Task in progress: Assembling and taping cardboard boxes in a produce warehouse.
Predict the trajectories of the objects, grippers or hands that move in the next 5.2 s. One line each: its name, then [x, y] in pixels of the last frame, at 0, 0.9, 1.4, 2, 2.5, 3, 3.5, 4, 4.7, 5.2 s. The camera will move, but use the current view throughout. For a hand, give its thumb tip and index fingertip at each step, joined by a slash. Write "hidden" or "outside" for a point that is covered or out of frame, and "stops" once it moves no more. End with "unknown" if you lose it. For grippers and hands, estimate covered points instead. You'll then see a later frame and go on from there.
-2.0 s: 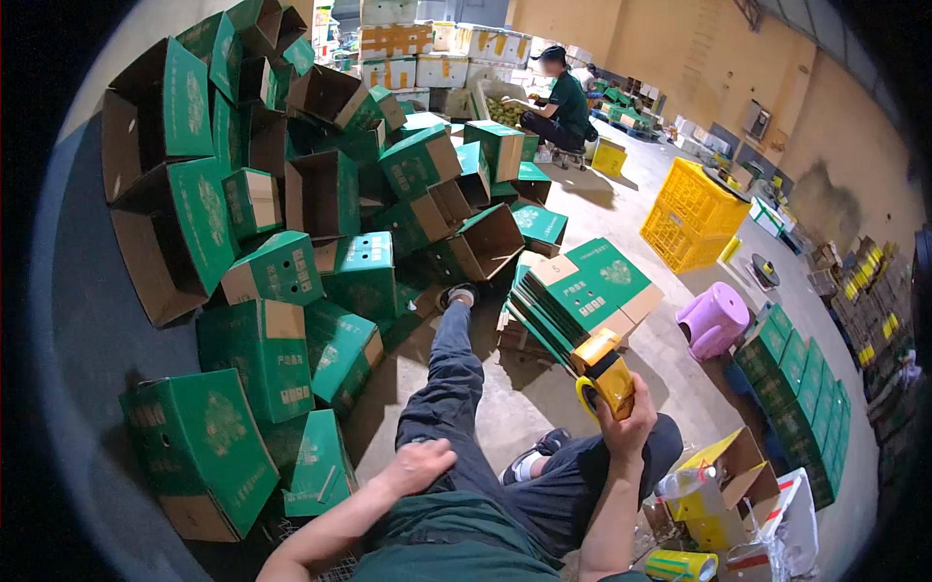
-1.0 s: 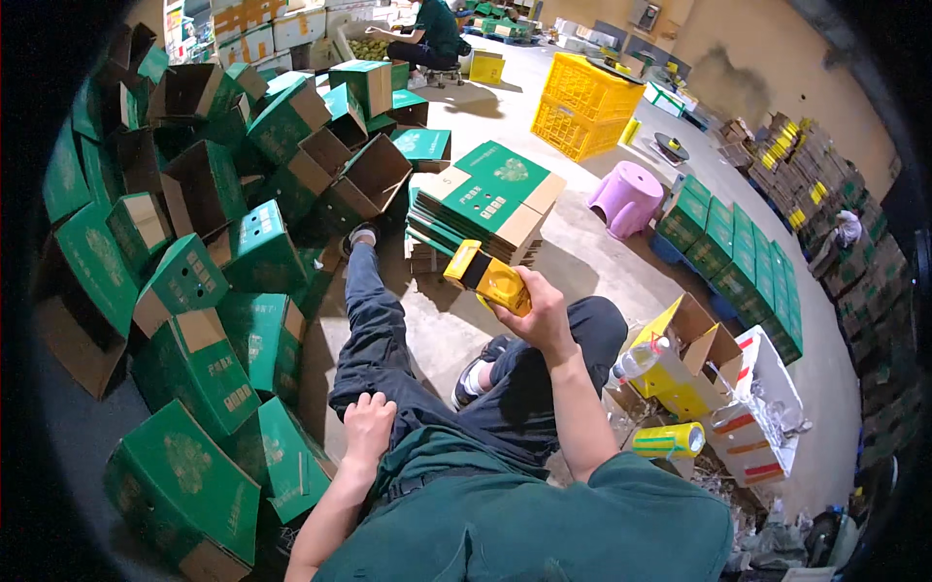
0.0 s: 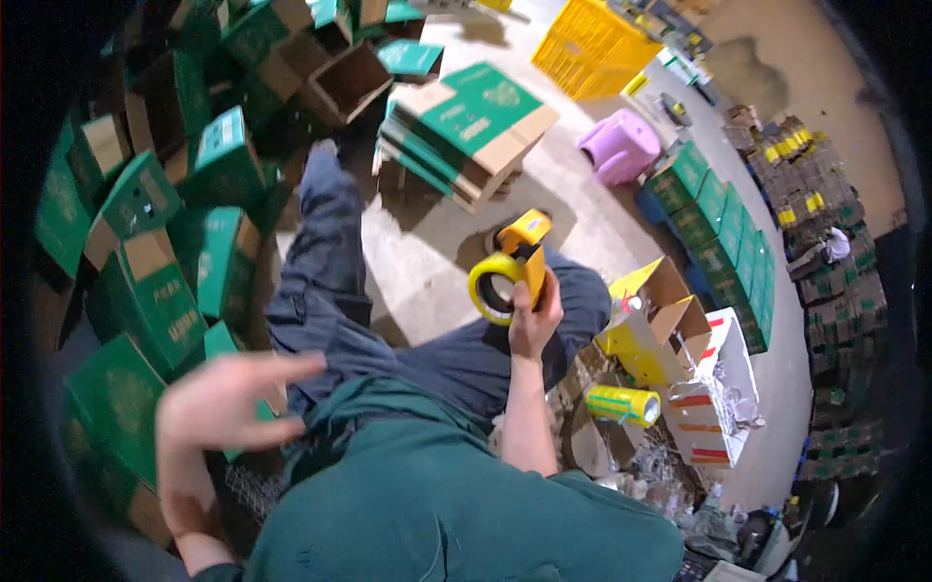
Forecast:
yellow tape dispenser: [511, 271] [518, 261] [533, 261] [532, 411] stops
green cardboard box: [478, 112] [473, 111] [463, 112] [388, 223] [412, 206] [416, 247] [379, 286] [365, 268] [394, 243] [419, 260]
stack of flattened green boxes: [459, 143] [459, 143] [459, 143] [459, 143] [459, 143] [459, 143] [459, 143] [438, 115] [446, 131] [446, 131]
left hand: [294, 428]/[317, 363] [441, 168]/[488, 145] [419, 138]/[453, 126] [282, 182]/[291, 168] [319, 187]/[320, 176] [338, 222]/[374, 213] [282, 320]/[327, 307] [325, 360]/[358, 300] [329, 289]/[349, 261] [377, 291]/[375, 254]
right hand: [518, 283]/[538, 264] [526, 247]/[511, 232] [568, 265]/[553, 235] [539, 410]/[525, 400] [584, 401]/[578, 400] [532, 249]/[547, 258] [519, 179]/[520, 196] [448, 171]/[433, 168] [524, 222]/[533, 225] [505, 238]/[501, 234]

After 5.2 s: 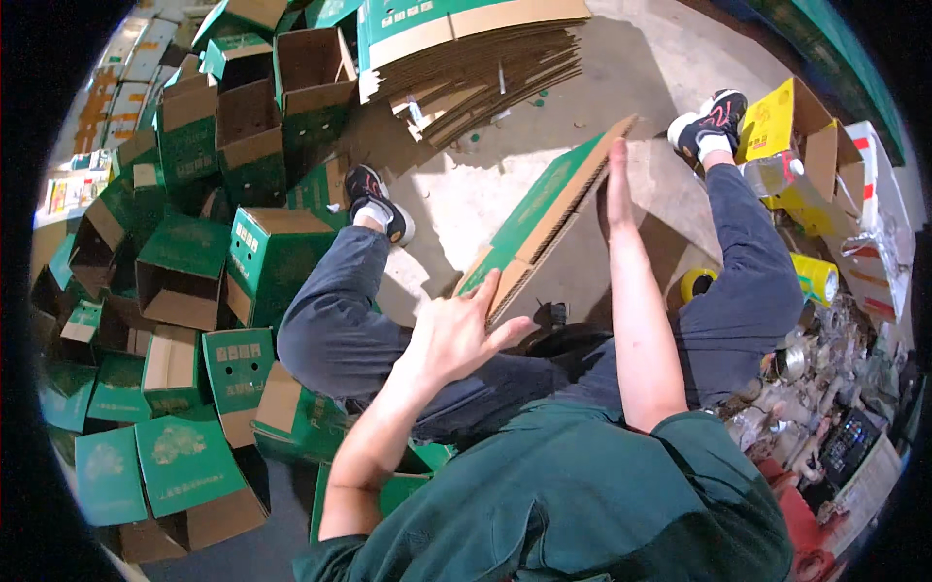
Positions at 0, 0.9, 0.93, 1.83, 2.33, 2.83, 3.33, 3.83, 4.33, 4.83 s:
green cardboard box: [542, 226] [510, 193] [521, 189] [580, 176] [592, 182] [550, 165] [566, 177] stops
left hand: [518, 320]/[490, 266] [425, 195]/[401, 171] [429, 175]/[394, 150] [579, 196]/[547, 135] [597, 223]/[568, 168] [579, 215]/[571, 200] [580, 120]/[571, 115] [583, 229]/[608, 155] [593, 242]/[599, 155] [583, 251]/[579, 169]
right hand: [627, 147]/[615, 131] [599, 182]/[608, 201] [604, 185]/[612, 200] [582, 180]/[586, 189] [651, 77]/[656, 87] [590, 118]/[610, 125] [648, 119]/[637, 125] [650, 131]/[636, 137] [654, 129]/[640, 135] [638, 135]/[625, 142]

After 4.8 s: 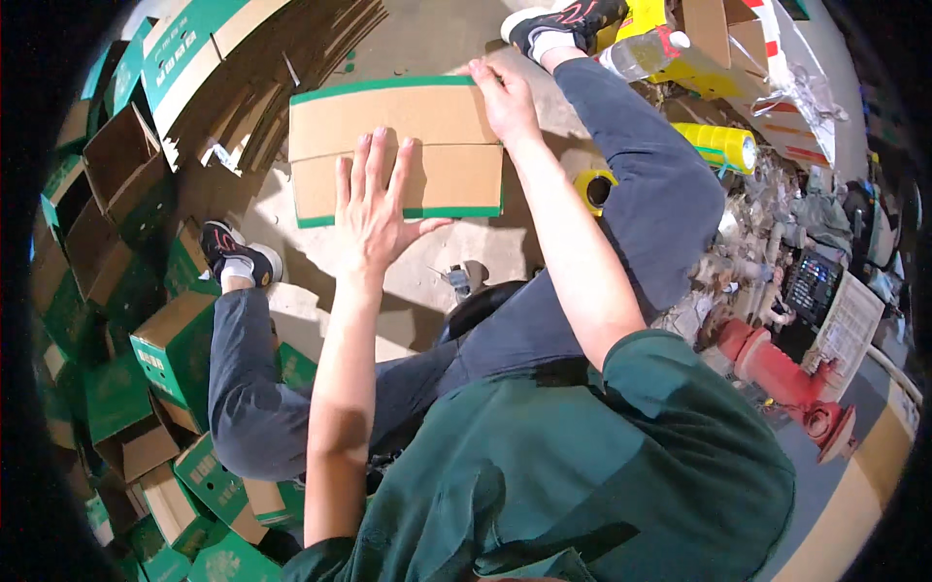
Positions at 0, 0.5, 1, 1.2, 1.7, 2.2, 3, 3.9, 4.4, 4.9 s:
yellow tape dispenser: [596, 191] [596, 191] [586, 182] [588, 186] [655, 195] [706, 95] [305, 131] [268, 205] [383, 150] [337, 177]
green cardboard box: [396, 151] [398, 149] [389, 137] [404, 135] [409, 136] [417, 148] [442, 142] [445, 131] [469, 130] [430, 154]
left hand: [448, 222]/[407, 138] [425, 208]/[372, 136] [404, 196]/[364, 127] [410, 198]/[369, 129] [428, 192]/[383, 128] [493, 185]/[425, 117] [527, 158]/[468, 112] [518, 142]/[487, 104] [551, 128]/[521, 90] [528, 160]/[464, 111]
right hand: [470, 64]/[458, 77] [610, 78]/[615, 69] [588, 193]/[604, 208] [589, 193]/[606, 194] [662, 208]/[651, 189] [695, 103]/[650, 59] [256, 170]/[261, 145] [241, 248]/[245, 228] [352, 185]/[356, 167] [298, 225]/[302, 201]

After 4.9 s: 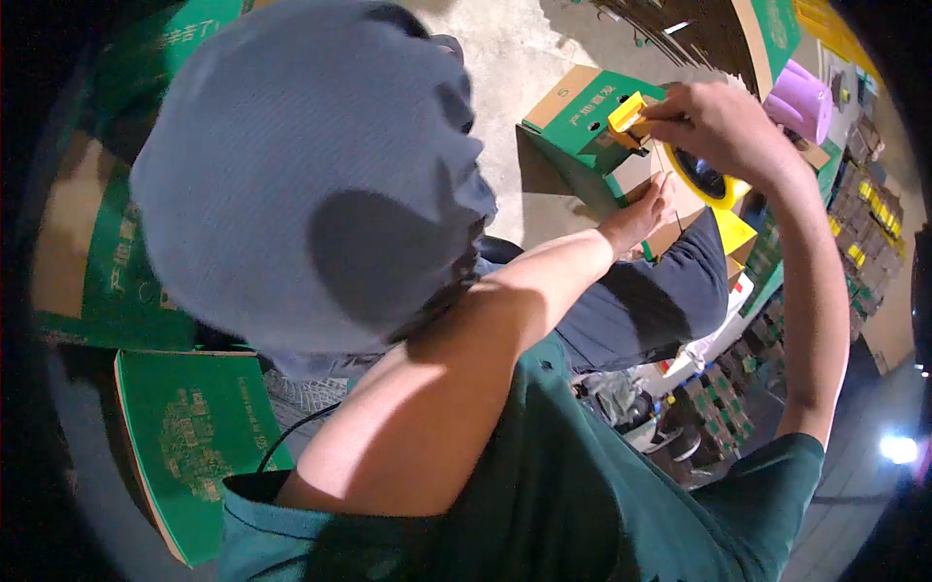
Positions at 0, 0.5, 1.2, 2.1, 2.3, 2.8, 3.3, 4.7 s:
yellow tape dispenser: [681, 153] [583, 23] [705, 149] [709, 159] [710, 165] stops
green cardboard box: [612, 153] [630, 156] [617, 153] [631, 162] [636, 164] stops
left hand: [642, 238]/[675, 193] [657, 222]/[675, 196] [641, 214]/[667, 192] [616, 198]/[645, 174] stops
right hand: [654, 120]/[654, 107] [543, 17]/[560, 5] [730, 133]/[697, 120] [709, 176]/[717, 152] [707, 180]/[716, 167] stops

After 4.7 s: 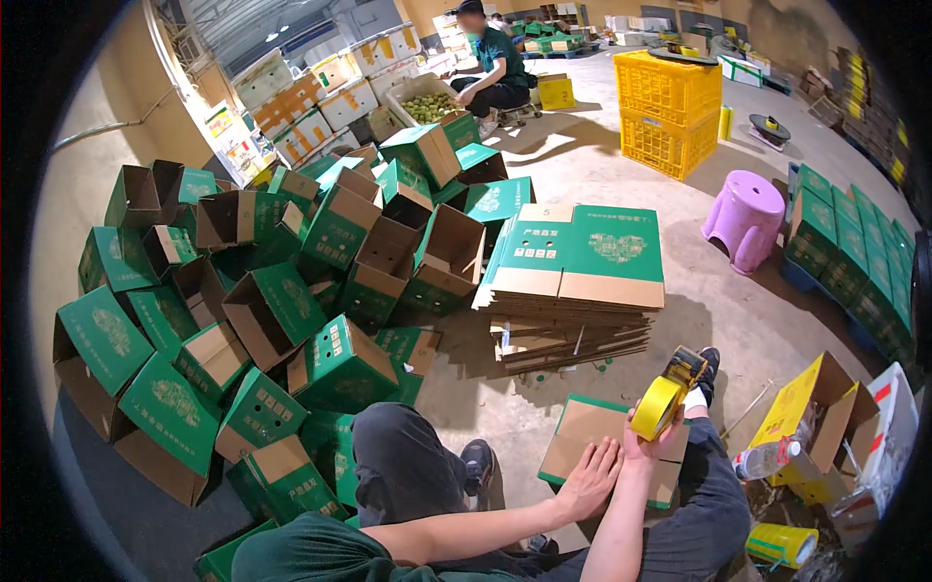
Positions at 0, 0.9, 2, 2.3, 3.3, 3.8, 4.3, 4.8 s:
yellow tape dispenser: [667, 396] [672, 395] [680, 390] [672, 394] [623, 390] [562, 418] [549, 428] [561, 432]
green cardboard box: [609, 451] [612, 451] [609, 454] [597, 456] [576, 452] [587, 467] [593, 476] [602, 468]
left hand: [607, 484]/[618, 448] [608, 485]/[620, 446] [621, 486]/[627, 447] [619, 481]/[625, 448] [623, 482]/[630, 451] [639, 481]/[644, 450] [651, 468]/[646, 446] [662, 480]/[664, 453]
right hand: [683, 407]/[673, 391] [683, 406]/[674, 391] [692, 405]/[677, 383] [684, 398]/[664, 377] [659, 374]/[625, 375] [563, 412]/[559, 395] [543, 432]/[547, 417] [562, 442]/[562, 425]

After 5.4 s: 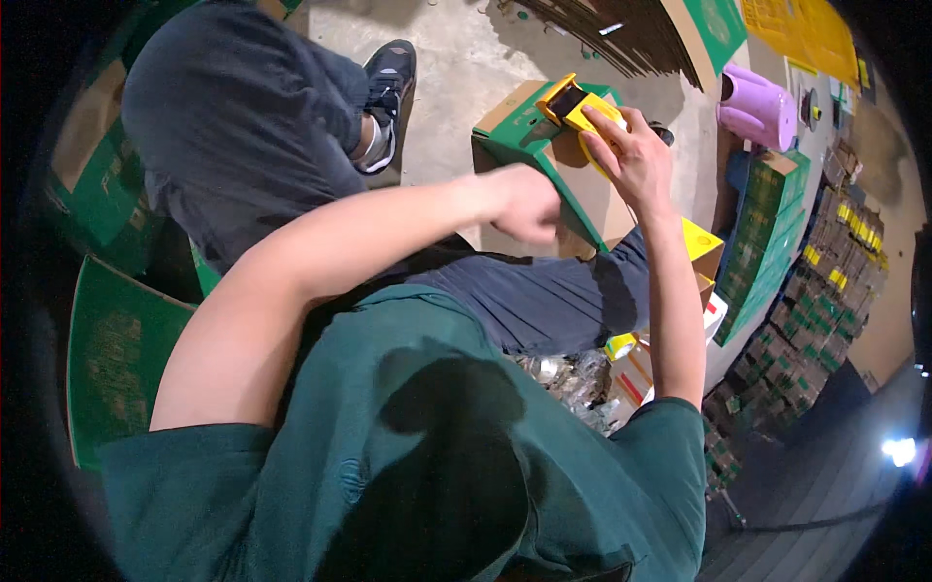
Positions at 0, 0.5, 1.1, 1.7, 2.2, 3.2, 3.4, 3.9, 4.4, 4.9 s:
yellow tape dispenser: [585, 119] [585, 117] [587, 116] [579, 109] [574, 108] stops
green cardboard box: [556, 167] [554, 160] [561, 157] [563, 162] [558, 149] [565, 151] [566, 150] [569, 150] [564, 150] hidden
left hand: [548, 222]/[531, 214] [519, 66]/[531, 108] [539, 64]/[549, 109] [549, 95]/[543, 108] [498, 92]/[493, 103] [535, 71]/[515, 61] [540, 93]/[526, 61] [532, 103]/[532, 76] [540, 103]/[529, 82] unknown
right hand: [588, 136]/[589, 112] [592, 131]/[591, 105] [596, 135]/[594, 107] [582, 125]/[582, 99] [578, 138]/[577, 103] [577, 131]/[578, 101] [579, 132]/[578, 101] [580, 138]/[581, 106] stops

